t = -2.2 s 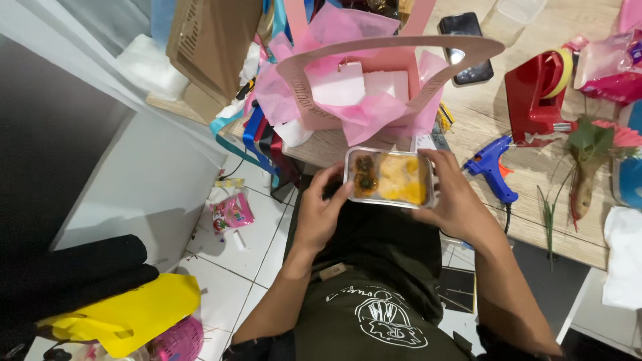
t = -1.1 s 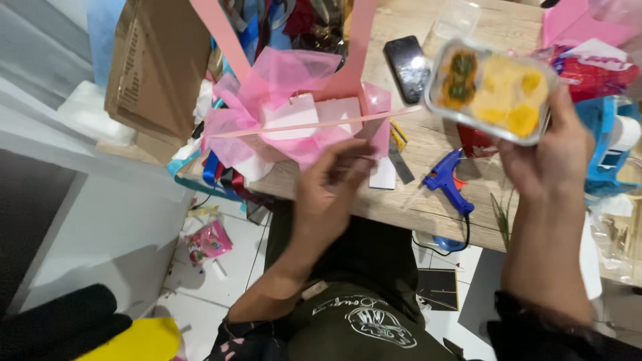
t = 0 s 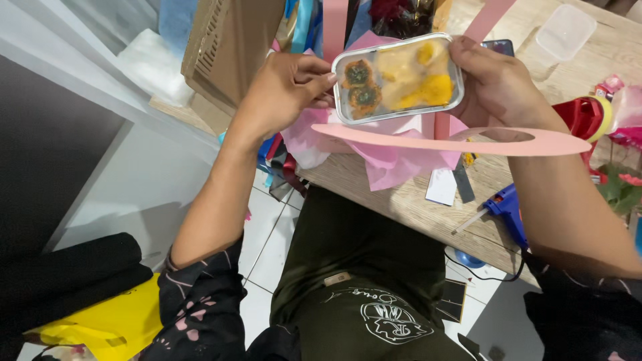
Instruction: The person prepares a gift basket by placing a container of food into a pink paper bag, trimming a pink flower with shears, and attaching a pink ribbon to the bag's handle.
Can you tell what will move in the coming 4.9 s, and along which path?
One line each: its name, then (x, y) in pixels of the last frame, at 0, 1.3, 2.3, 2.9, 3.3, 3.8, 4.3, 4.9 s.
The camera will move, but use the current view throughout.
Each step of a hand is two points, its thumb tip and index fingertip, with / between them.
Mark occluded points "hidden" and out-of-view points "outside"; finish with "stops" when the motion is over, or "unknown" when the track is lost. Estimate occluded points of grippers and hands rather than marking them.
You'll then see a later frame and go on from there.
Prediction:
foil food container with clear lid: (397, 78) (371, 97) (362, 109) stops
pink paper gift bag with tissue lining: (376, 125) (376, 125) (376, 125) (362, 130) (362, 125) (369, 124) (369, 120) (368, 127)
left hand: (335, 76)/(339, 83) (321, 79)/(318, 70) (317, 92)/(315, 84) (268, 135)/(298, 105) (285, 146)/(308, 127) (368, 185)/(366, 171) (378, 180)/(383, 163) (372, 185)/(375, 171)
right hand: (452, 46)/(436, 49) (426, 68)/(410, 80) (414, 95)/(402, 88) (408, 106)/(397, 104) (406, 108)/(392, 103) (455, 112)/(434, 108) (436, 111)/(415, 109) (435, 115)/(414, 113)

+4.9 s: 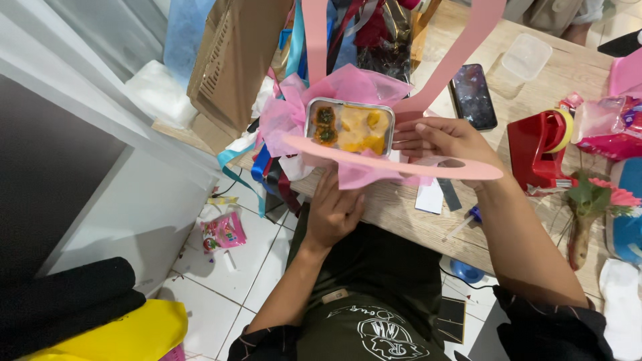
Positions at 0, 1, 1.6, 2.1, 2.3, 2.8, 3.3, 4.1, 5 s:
thin wooden skewer: hidden hidden hidden outside outside (501, 252) (464, 241) (445, 245) (447, 256)
left hand: (365, 195)/(367, 181) (501, 248)/(512, 241) (626, 324)/(639, 319) outside (592, 330)/(613, 331) (472, 252)/(468, 233) (457, 252)/(455, 233) (439, 247)/(432, 244) (445, 261)/(434, 261)
right hand: (418, 128)/(400, 128) (519, 253)/(523, 245) outside outside outside (504, 254)/(495, 246) (467, 247)/(459, 244) (449, 247)/(449, 244) (458, 260)/(455, 260)

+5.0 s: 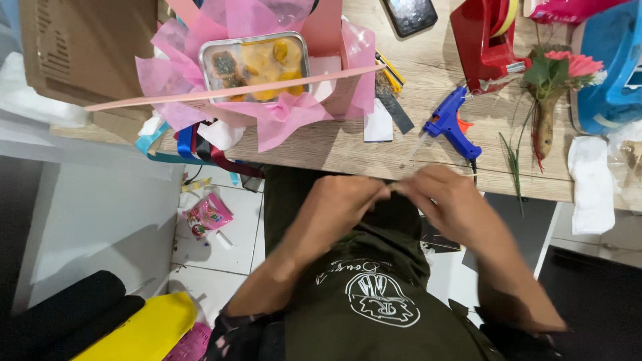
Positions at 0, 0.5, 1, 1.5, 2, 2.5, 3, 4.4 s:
foil food container with clear lid: (255, 68) (255, 68) (255, 68) (255, 68) (255, 68) (255, 68) (253, 72) (177, 72)
pink paper gift bag with tissue lining: (269, 76) (269, 76) (269, 76) (271, 78) (265, 78) (268, 79) (280, 88) (280, 88)
thin wooden skewer: (391, 187) (376, 152) (353, 171) (434, 87) (333, 40) (314, 38) (297, 36) (275, 38)
left hand: (387, 193)/(378, 196) (374, 161)/(386, 157) (348, 180)/(340, 167) (310, 146)/(258, 49) (285, 136)/(252, 86) (159, 42)/(174, 27) (191, 50)/(194, 49) (64, 24)/(138, 54)
right hand: (405, 187)/(402, 188) (465, 112)/(465, 107) (368, 177)/(366, 170) (422, 48)/(424, 38) (344, 31)/(333, 34) (310, 31)/(301, 33) (303, 40)/(295, 36) (280, 38)/(273, 31)

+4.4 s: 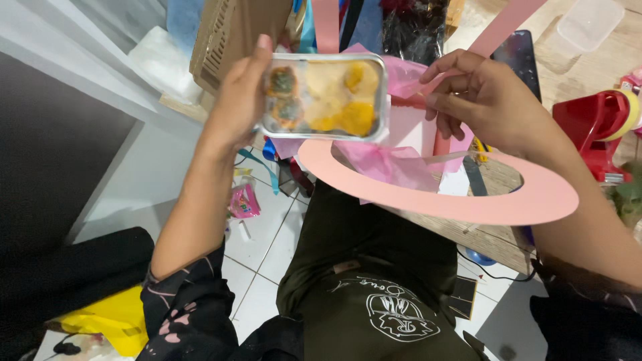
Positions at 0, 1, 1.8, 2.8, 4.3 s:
foil food container with clear lid: (324, 96) (274, 100) (286, 101) (286, 102) (252, 187)
thin wooden skewer: (423, 95) (374, 92) (387, 96) (389, 106) hidden
left hand: (266, 39)/(300, 73) (206, 66)/(244, 82) (225, 65)/(258, 91) (223, 62)/(253, 97) (195, 177)/(229, 186)
right hand: (428, 97)/(423, 89) (385, 72)/(377, 69) (396, 84)/(387, 84) (397, 106)/(392, 97) (463, 181)/(477, 139)

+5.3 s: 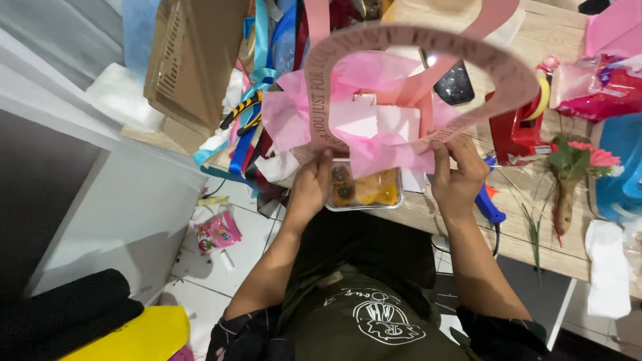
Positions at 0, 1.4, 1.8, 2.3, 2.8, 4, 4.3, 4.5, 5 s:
pink paper gift bag with tissue lining: (368, 120) (357, 119) (362, 119) (362, 119) (362, 119) (353, 108) stops
yellow and black cutting pliers: (244, 110) (221, 92) (228, 173) (434, 222) (514, 108) (389, 92) (391, 93) (389, 92) (384, 90)
left hand: (332, 150)/(339, 166) (205, 112)/(199, 85) (215, 202)/(207, 185) (421, 246)/(416, 228) (267, 167)/(267, 57) (291, 227)/(318, 226) stops
right hand: (437, 139)/(433, 139) (425, 142)/(432, 137) (374, 229)/(374, 224) (421, 242)/(432, 200) (505, 136)/(504, 137) (409, 97)/(415, 92) (408, 97)/(416, 92) (408, 96)/(415, 94) (387, 111)/(396, 70)

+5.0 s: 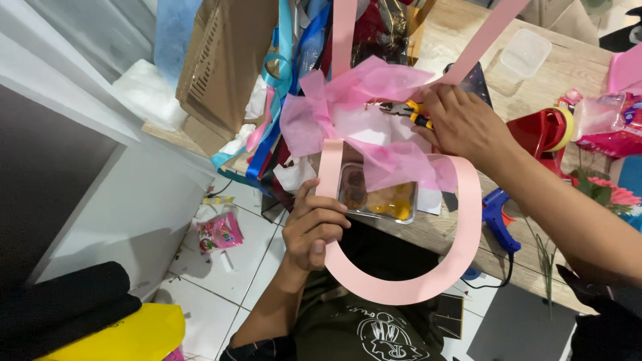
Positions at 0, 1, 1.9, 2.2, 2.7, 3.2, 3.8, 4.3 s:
pink paper gift bag with tissue lining: (376, 125) (378, 124) (380, 126) (381, 126) (401, 135) (395, 135) (389, 129) (386, 133)
yellow and black cutting pliers: (412, 110) (415, 110) (416, 110) (420, 108) (544, 146) (520, 149) (497, 173) (497, 173)
left hand: (316, 244)/(340, 241) (322, 242)/(344, 241) (323, 244)/(345, 240) (326, 242)/(346, 238) (330, 220)/(361, 179) (341, 167)/(330, 142) (338, 109)/(332, 113) (347, 190)/(340, 182)
right hand: (413, 131)/(426, 92) (414, 126)/(435, 106) (432, 111)/(435, 103) (430, 120)/(439, 109) (521, 147)/(536, 171) (504, 139)/(515, 154) (464, 184)/(477, 182) (418, 206)/(414, 204)

